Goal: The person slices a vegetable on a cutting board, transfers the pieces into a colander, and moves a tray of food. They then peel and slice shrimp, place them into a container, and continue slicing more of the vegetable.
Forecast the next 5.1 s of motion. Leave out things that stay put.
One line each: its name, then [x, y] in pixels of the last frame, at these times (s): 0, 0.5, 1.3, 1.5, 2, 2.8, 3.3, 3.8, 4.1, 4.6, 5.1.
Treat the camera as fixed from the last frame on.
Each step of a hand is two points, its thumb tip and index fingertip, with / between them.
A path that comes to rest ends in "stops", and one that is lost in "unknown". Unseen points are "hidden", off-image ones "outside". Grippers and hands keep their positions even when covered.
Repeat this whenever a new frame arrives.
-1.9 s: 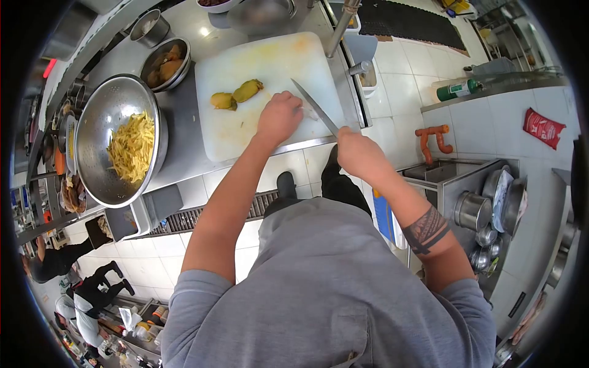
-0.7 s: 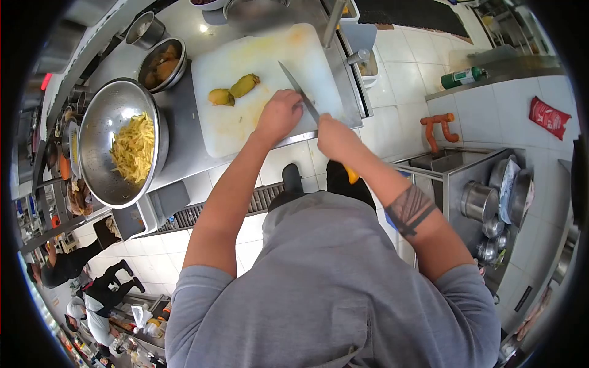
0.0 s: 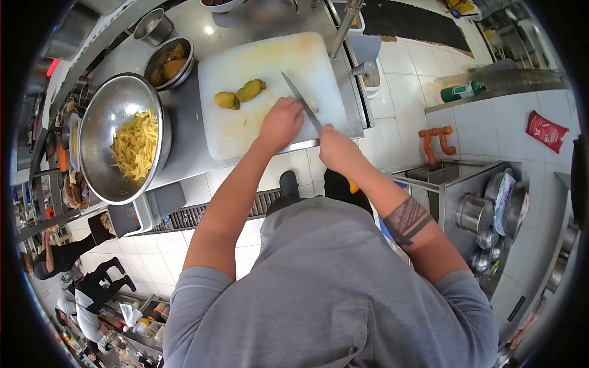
chef's knife with orange handle: [315, 121] [320, 119] [317, 123] [312, 131] [310, 129] [317, 123] [347, 125] [334, 114] [363, 118] [352, 131] [345, 113]
raw grey shrimp: [307, 107] [301, 106] hidden hidden hidden hidden [309, 106] [304, 100] [322, 104] stops
left hand: [301, 113]/[302, 105] [300, 110]/[300, 104] [293, 119]/[292, 115] [297, 121]/[294, 117] [257, 138]/[257, 132] [239, 221]/[238, 221] [304, 104]/[309, 95] [282, 77]/[305, 86] [312, 98]/[328, 90] [324, 110]/[318, 100] [324, 108]/[323, 96]
right hand: [328, 140]/[330, 136] [328, 133]/[333, 135] [321, 137]/[330, 142] [317, 145]/[327, 149] [317, 144]/[327, 147] [326, 140]/[335, 141] [356, 140]/[360, 147] [341, 127]/[342, 135] [364, 127]/[366, 137] [362, 151]/[369, 153] [360, 129]/[362, 126]

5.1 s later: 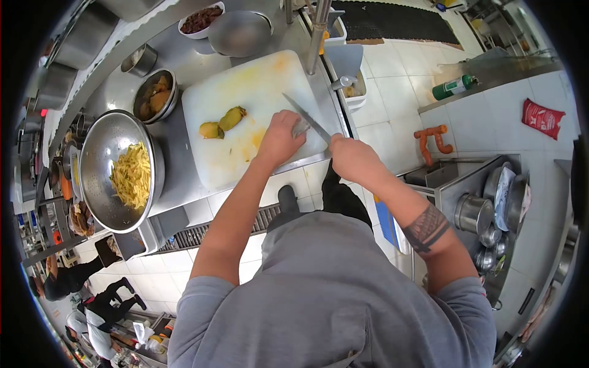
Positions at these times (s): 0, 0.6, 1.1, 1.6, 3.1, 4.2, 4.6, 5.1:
chef's knife with orange handle: [323, 133] [321, 149] [315, 154] [322, 132] [207, 140] [296, 90] [277, 110] [253, 113]
raw grey shrimp: [300, 127] [298, 131] [300, 127] [297, 135] [181, 109] hidden hidden hidden
small shallow steel bowl: [241, 33] [241, 33] [241, 33] [241, 33] [241, 33] [241, 33] [241, 33] [225, 48]
left hand: [303, 130]/[301, 118] [297, 140]/[296, 127] [292, 141]/[293, 132] [284, 109]/[282, 102] [177, 109]/[169, 92] [235, 29]/[229, 24] [221, 27]/[218, 26] [206, 61]/[208, 68]
right hand: [340, 148]/[341, 144] [337, 168]/[338, 164] [328, 174]/[330, 168] [333, 144]/[339, 150] [201, 153]/[210, 158] [301, 108]/[311, 107] [294, 128]/[300, 111] [233, 62]/[242, 58]

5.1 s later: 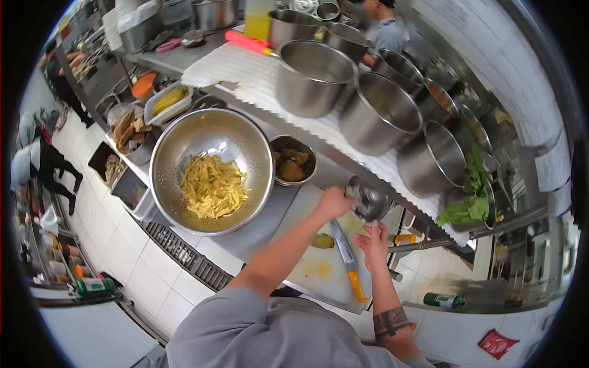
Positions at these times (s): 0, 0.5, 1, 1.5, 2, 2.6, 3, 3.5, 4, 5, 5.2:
chef's knife with orange handle: [348, 259] [348, 259] [348, 259] [348, 259] [348, 259] [348, 259] [348, 259] [348, 259] [348, 259] [324, 275] [331, 273]
yellowish pickled vegetable piece: [303, 234] [303, 234] [303, 234] [303, 234] [303, 234] [303, 234] [303, 234] [303, 234] [305, 235] [301, 249] [300, 252]
small shallow steel bowl: [366, 199] [368, 195] [370, 191] [372, 187] [374, 193] stops
left hand: [354, 198]/[346, 199] [239, 288]/[239, 288] [178, 332]/[177, 338] [165, 218]/[165, 220] [162, 281]/[160, 282] [134, 213]/[138, 212] [117, 127]/[125, 121] [184, 88]/[195, 73] [290, 239]/[303, 230] [298, 248]/[304, 245] [302, 245]/[304, 241]
right hand: [370, 223]/[372, 221] [348, 128]/[343, 125] [342, 140]/[341, 141] [357, 193]/[358, 192] [308, 267]/[311, 266] [227, 224]/[232, 228] [188, 83]/[196, 72] [232, 211]/[237, 205] [346, 275]/[359, 267] [319, 288]/[326, 283] [328, 288]/[335, 282]

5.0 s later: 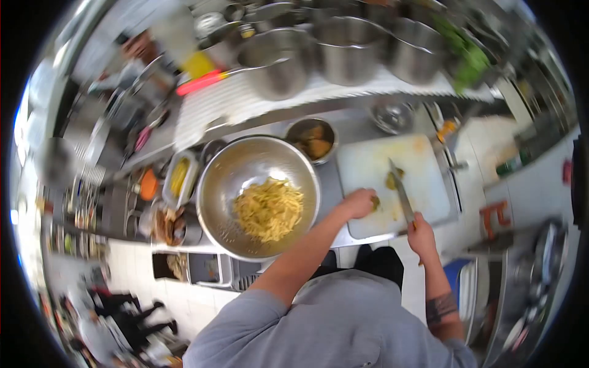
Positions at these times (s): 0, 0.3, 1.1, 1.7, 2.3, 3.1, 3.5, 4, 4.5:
chef's knife with orange handle: [407, 208] [410, 202] [391, 212] [390, 213] [390, 210] [392, 212] [391, 212] [392, 213] [400, 215]
right hand: [411, 222]/[413, 214] [418, 216]/[419, 208] [400, 229]/[402, 219] [397, 229]/[400, 220] [398, 228]/[401, 220] [398, 227]/[402, 219] [398, 227]/[402, 220] [397, 228]/[401, 222] [408, 227]/[411, 220]

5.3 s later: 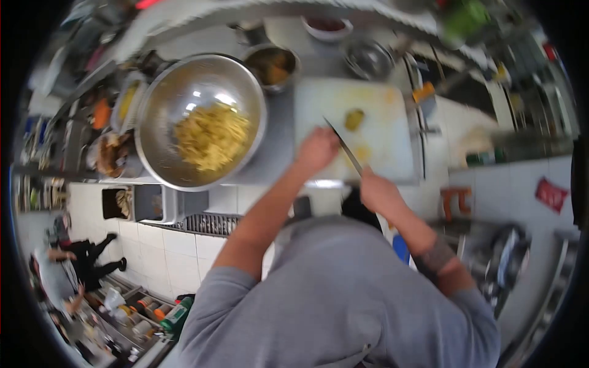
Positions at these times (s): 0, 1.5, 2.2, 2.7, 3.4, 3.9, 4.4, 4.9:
chef's knife with orange handle: [357, 166] [344, 169] [338, 157] [351, 154] [368, 162] [332, 165] [301, 153] [392, 174]
yellowish pickled vegetable piece: hidden [338, 145] [337, 144] [333, 143] [333, 143] [320, 123] [184, 126] hidden
left hand: [334, 149]/[336, 143] [328, 145]/[328, 141] [324, 143]/[325, 139] [317, 135]/[318, 135] [325, 132]/[319, 133] [321, 126]/[312, 112] [190, 119]/[173, 112] [336, 132]/[338, 128]
right hand: [366, 181]/[367, 177] [351, 183]/[353, 180] [347, 178]/[348, 172] [360, 170]/[361, 168] [369, 172]/[373, 177] [330, 175]/[336, 182] [307, 167]/[314, 172] [390, 182]/[391, 182]

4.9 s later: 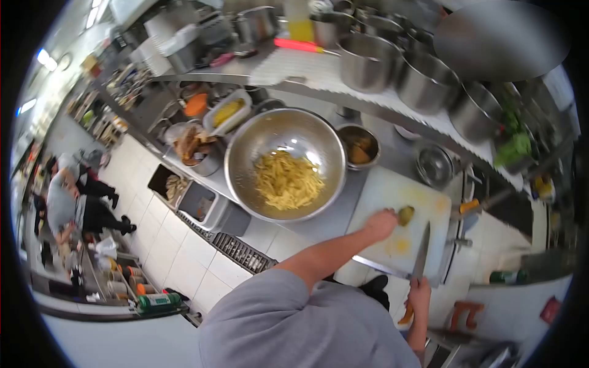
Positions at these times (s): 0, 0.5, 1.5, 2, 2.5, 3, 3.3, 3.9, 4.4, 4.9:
chef's knife with orange handle: [419, 269] [420, 265] [420, 263] [393, 257] [392, 257] [384, 254] [376, 257] [391, 267] [385, 262] [376, 267]
greenish pickled vegetable piece: [405, 215] [405, 215] [381, 228] stops
left hand: [388, 220]/[390, 218] [313, 165]/[310, 160] [373, 237]/[381, 221] [382, 241]/[387, 222] [381, 241]/[387, 223] [381, 243]/[387, 223] stops
right hand: [414, 274]/[415, 276] [416, 273]/[416, 277] [417, 272]/[417, 279] [398, 263]/[391, 274] [394, 259]/[389, 271] [386, 258]/[381, 270] [378, 265]/[375, 274] [393, 272]/[390, 285] [386, 265]/[382, 278] [379, 277]/[378, 286]

